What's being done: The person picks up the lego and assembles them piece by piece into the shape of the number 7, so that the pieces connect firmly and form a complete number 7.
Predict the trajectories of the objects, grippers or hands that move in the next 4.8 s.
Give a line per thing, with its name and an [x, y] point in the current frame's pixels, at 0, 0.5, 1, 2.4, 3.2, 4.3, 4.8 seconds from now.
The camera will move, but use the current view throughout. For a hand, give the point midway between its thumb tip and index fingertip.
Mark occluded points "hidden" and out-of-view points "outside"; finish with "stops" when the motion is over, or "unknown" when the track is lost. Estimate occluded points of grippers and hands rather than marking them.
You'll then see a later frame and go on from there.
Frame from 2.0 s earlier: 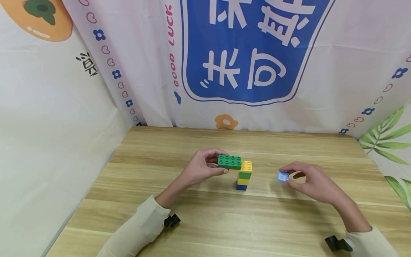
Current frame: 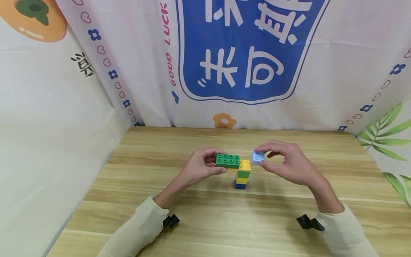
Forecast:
small light blue lego brick: [258, 157] [252, 158] [247, 159] [246, 162] [246, 163] [248, 159] [247, 159]
right hand: [251, 158] [245, 159] [240, 160] [238, 164] [238, 165] [243, 162] [242, 159]

